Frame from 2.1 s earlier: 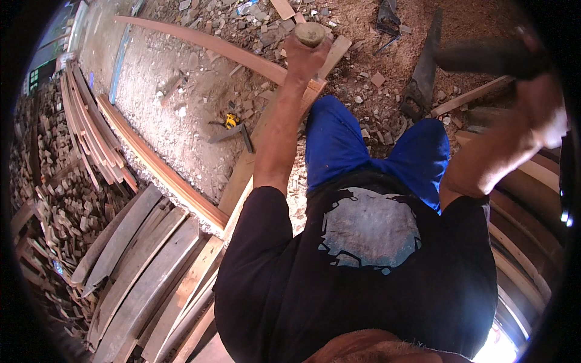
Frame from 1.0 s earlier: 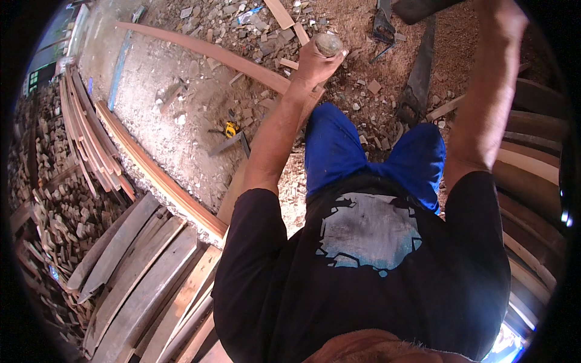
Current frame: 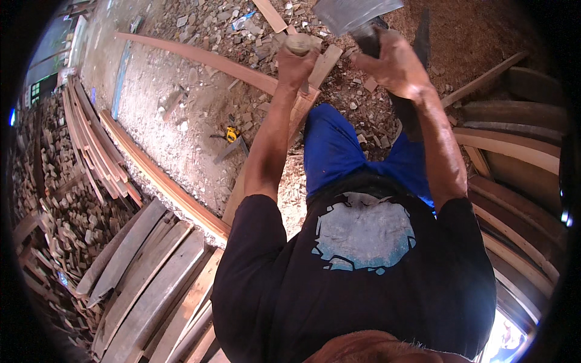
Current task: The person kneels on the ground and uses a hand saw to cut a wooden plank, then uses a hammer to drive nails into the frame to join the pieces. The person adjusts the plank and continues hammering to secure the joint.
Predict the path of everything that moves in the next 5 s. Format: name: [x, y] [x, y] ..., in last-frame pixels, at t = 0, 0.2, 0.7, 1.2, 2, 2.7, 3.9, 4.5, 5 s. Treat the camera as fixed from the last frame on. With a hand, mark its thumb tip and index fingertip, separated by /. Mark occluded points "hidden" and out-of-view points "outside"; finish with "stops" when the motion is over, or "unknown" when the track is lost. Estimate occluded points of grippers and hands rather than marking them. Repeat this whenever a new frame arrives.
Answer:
wooden-handled chisel: [299, 46] [300, 48] [297, 50] [314, 55] [321, 58] [305, 63] [282, 72] [294, 71] [291, 71]
hatchet with dark handle: [367, 38] [410, 26] [407, 15] [418, 7] [360, 50] [381, 58] [456, 84] [463, 87] [471, 94]
left hand: [318, 48]/[312, 44] [324, 45]/[314, 41] [320, 49]/[310, 45] [328, 56]/[320, 56] [337, 60]/[328, 52] [323, 62]/[314, 58] [301, 67]/[292, 65] [313, 68]/[301, 64] [310, 67]/[301, 67]
right hand: [357, 55]/[363, 45] [389, 37]/[393, 27] [372, 29]/[375, 22] outside [362, 61]/[371, 56] [368, 75]/[372, 70] [409, 86]/[419, 75] [413, 89]/[423, 75] [425, 96]/[430, 79]

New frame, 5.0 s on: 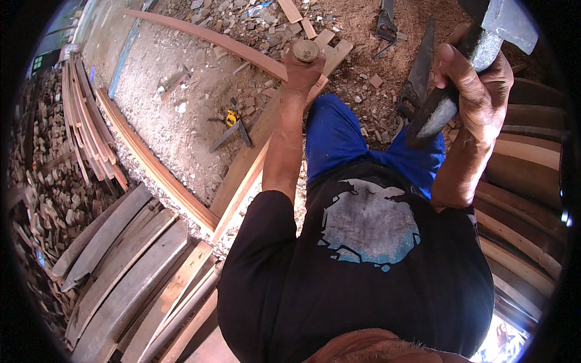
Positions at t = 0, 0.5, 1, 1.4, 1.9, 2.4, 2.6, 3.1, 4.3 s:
wooden-handled chisel: [305, 53] [305, 73] [289, 54] [307, 65] [315, 15] [325, 22] [333, 25] [345, 32] [351, 43]
hatchet with dark handle: [479, 51] [330, 58] [431, 29] [345, 54] [405, 45] [470, 33] [455, 32] [416, 49] [379, 40]
left hand: [324, 51]/[315, 50] [324, 64]/[315, 58] [308, 53]/[299, 50] [328, 65]/[317, 57] [339, 15]/[327, 10] [343, 25]/[331, 22] [350, 29]/[339, 25] [358, 40]/[352, 34] [362, 48]/[358, 40]
right hand: [445, 50]/[447, 42] [342, 67]/[344, 52] [395, 42]/[401, 25] [347, 66]/[354, 57] [384, 57]/[389, 35] [463, 18]/[463, 16] outside [399, 11]/[401, 9] [380, 49]/[387, 42]

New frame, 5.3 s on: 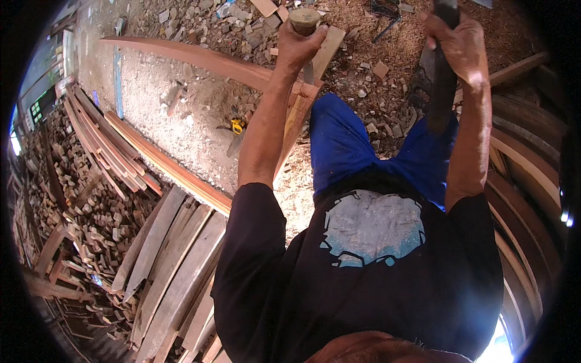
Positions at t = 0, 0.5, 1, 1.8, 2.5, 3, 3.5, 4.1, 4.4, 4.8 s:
wooden-handled chisel: [304, 25] [311, 28] [302, 35] [324, 43] [330, 43] [283, 63] [271, 78] [274, 89] [284, 110] [263, 81]
hatchet with dark handle: [445, 23] [408, 8] [462, 32] [374, 39] [365, 36] [399, 87] [461, 159] [452, 272] [302, 102] [352, 165]
left hand: [325, 27]/[317, 25] [329, 37]/[320, 26] [321, 41]/[315, 32] [337, 52]/[332, 38] [344, 50]/[339, 34] [306, 66]/[298, 59] [293, 70]/[275, 66] [295, 86]/[284, 83] [306, 99]/[290, 87] [281, 72]/[268, 71]
right hand: [425, 16]/[429, 21] [385, 9]/[391, 6] outside [373, 49]/[384, 32] [366, 53]/[379, 43] [384, 98]/[387, 98] [412, 153]/[427, 136] [387, 242]/[411, 219] [322, 117]/[319, 100] [313, 178]/[320, 150]

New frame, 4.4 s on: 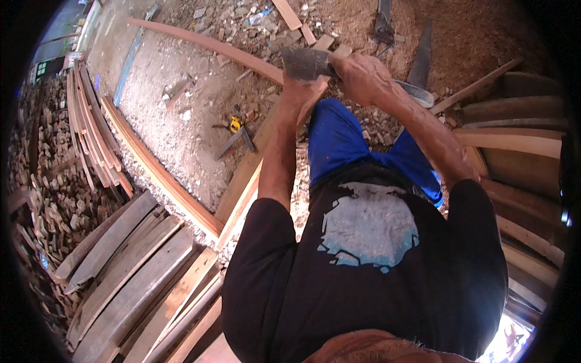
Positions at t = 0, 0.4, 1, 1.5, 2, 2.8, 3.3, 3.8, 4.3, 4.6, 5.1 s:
wooden-handled chisel: [305, 80] [289, 59] [311, 78] [298, 61] [307, 73] [318, 37] [335, 42] [337, 46] [289, 57] [300, 63] [291, 66]
hatchet with dark handle: [327, 66] [389, 35] [343, 68] [424, 31] [338, 59] [463, 26] [363, 38] [371, 46] [414, 27] [479, 16] [341, 65]
left hand: [325, 74]/[315, 61] [307, 55]/[297, 52] [333, 73]/[324, 60] [316, 61]/[306, 56] [327, 69]/[309, 56] [335, 37]/[324, 35] [348, 45]/[342, 38] [349, 53]/[340, 45] [307, 53]/[298, 54] [318, 63]/[310, 60] [311, 58]/[300, 48]
right hand: [340, 80]/[340, 68] [363, 46]/[367, 34] [350, 78]/[352, 66] [390, 27]/[396, 22] [346, 76]/[351, 65] [450, 4]/[454, 9] [364, 51]/[373, 46] [369, 56]/[376, 49] [386, 28]/[388, 11] outside [342, 78]/[342, 61]

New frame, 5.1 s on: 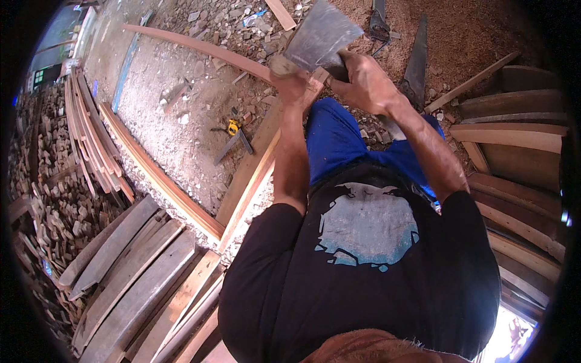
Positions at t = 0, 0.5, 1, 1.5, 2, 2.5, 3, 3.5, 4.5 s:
wooden-handled chisel: [285, 68] [285, 60] [301, 54] [305, 66] [311, 67] [277, 65] [270, 80] [279, 94] [284, 91]
hatchet with dark handle: [334, 65] [437, 24] [464, 8] [413, 35] [359, 59] [381, 77] [389, 98] [397, 127] hidden
left hand: [305, 59]/[293, 50] [305, 57]/[296, 55] [318, 56]/[311, 52] [324, 67]/[315, 60] [323, 64]/[314, 61] [272, 47]/[264, 49] [261, 67]/[256, 67] [282, 85]/[277, 85] [296, 82]/[287, 81]
right hand: [336, 79]/[335, 61] [397, 18]/[406, 5] outside [374, 12]/outside [351, 74]/[352, 54] [362, 86]/[365, 73] [373, 105]/[382, 104] [388, 148]/[395, 141] [138, 283]/[112, 254]

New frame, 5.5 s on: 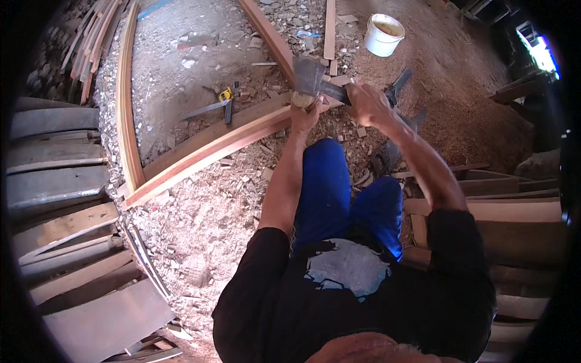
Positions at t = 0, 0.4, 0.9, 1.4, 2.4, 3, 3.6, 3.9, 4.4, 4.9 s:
wooden-handled chisel: [304, 100] [300, 82] [305, 84] [303, 85] [314, 88] [309, 92] [321, 92] [305, 80] [310, 81] [314, 92]
hatchet with dark handle: [332, 90] [418, 65] [466, 59] [370, 17] [341, 80] [327, 81] [351, 86] [388, 72] [465, 63] [348, 85]
left hand: [322, 98]/[318, 93] [308, 77]/[305, 76] [316, 81]/[312, 81] [320, 84]/[313, 79] [325, 91]/[318, 84] [322, 85]/[314, 78] [330, 85]/[325, 80] [313, 76]/[311, 74] [319, 79]/[316, 77] [331, 88]/[329, 86]
right hand: [344, 103]/[351, 94] [391, 74]/[397, 67] [476, 22]/[476, 15] outside [352, 88]/[354, 81] [337, 79]/[337, 68] [365, 91]/[368, 81] [378, 92]/[385, 82] [426, 59]/[436, 69] [362, 86]/[365, 77]

